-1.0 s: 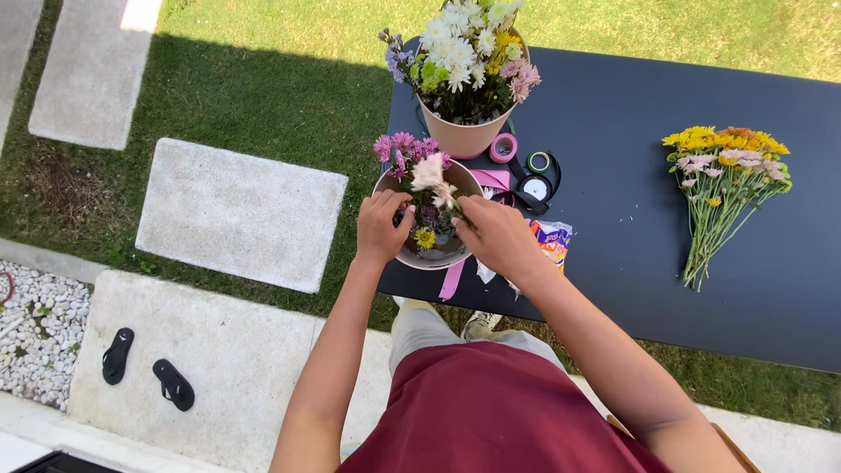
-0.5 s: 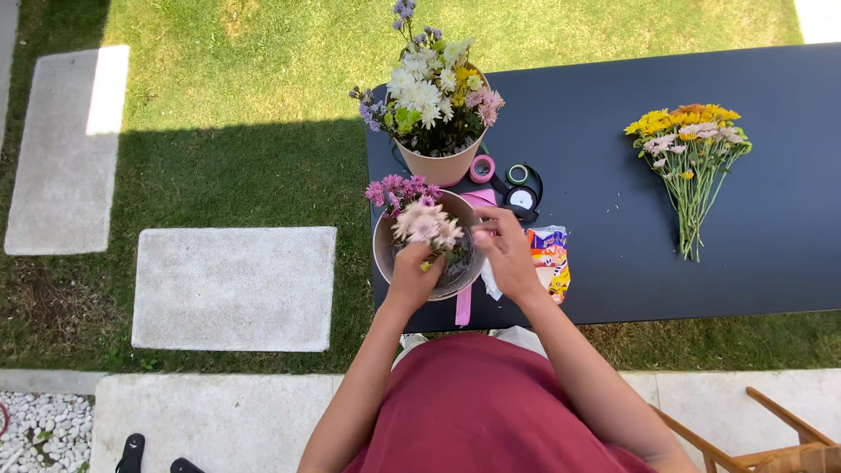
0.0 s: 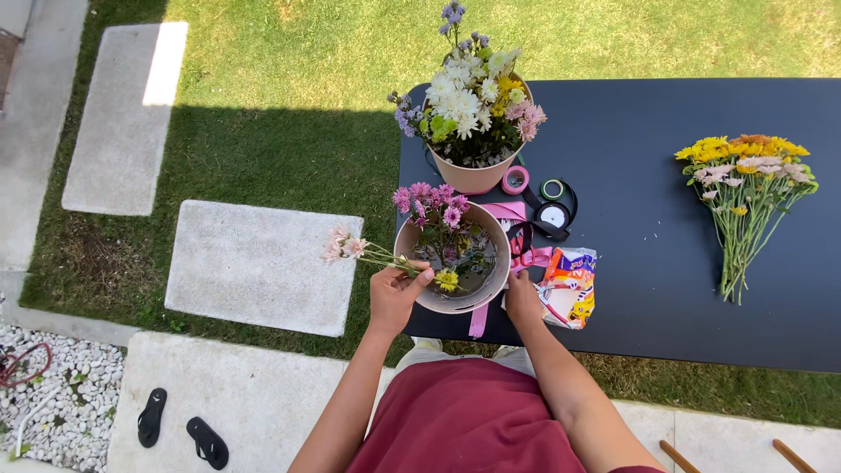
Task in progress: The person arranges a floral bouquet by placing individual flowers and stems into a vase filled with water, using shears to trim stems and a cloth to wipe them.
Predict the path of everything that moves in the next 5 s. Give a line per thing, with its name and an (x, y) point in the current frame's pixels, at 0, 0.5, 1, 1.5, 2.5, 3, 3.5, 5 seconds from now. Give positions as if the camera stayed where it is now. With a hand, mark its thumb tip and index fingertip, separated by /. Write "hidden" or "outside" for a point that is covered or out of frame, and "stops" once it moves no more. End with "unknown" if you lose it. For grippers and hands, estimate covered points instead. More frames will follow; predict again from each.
pale pink flower stem: (378, 256) (376, 250) (373, 225) (377, 233) (334, 226) (360, 240) (373, 231) (369, 244)
white wiping cloth: (490, 298) (475, 290) (478, 303) (463, 303) (451, 323) stops
left hand: (430, 273)/(426, 263) (428, 266)/(426, 259) (426, 247)/(424, 241) (428, 256)/(426, 249) (392, 238)/(389, 235) (409, 258)/(408, 255) (425, 252)/(424, 249) (428, 250)/(426, 247)
right hand: (507, 292)/(508, 272) (484, 279)/(470, 267) (479, 291)/(477, 297) (463, 286)/(459, 274) (505, 298)/(502, 281) (538, 310)/(549, 288) (549, 285)/(557, 278) (489, 306)/(472, 299)

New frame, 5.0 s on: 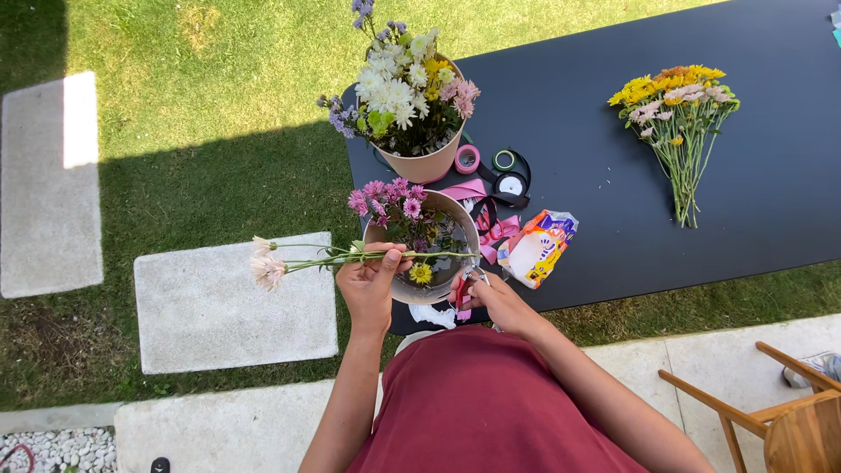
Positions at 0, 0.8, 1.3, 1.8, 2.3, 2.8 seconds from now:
pale pink flower stem: (335, 259) (319, 276) (319, 271) (372, 262) (466, 284) (562, 250)
colorful tissue packet: (537, 248) (537, 248) (537, 248) (535, 254) (533, 246) (559, 246)
red-handled shears: (467, 281) (456, 284) (487, 286) hidden hidden hidden
left hand: (396, 251)/(394, 248) (378, 267)/(376, 264) (377, 265)/(374, 262) (435, 278)/(430, 273) (521, 319)/(517, 314) (584, 292)/(579, 285)
right hand: (470, 290)/(453, 288) (450, 292)/(443, 305) (490, 284)/(475, 295) (548, 255)/(568, 266) (538, 259)/(560, 248) (594, 307)/(586, 298)

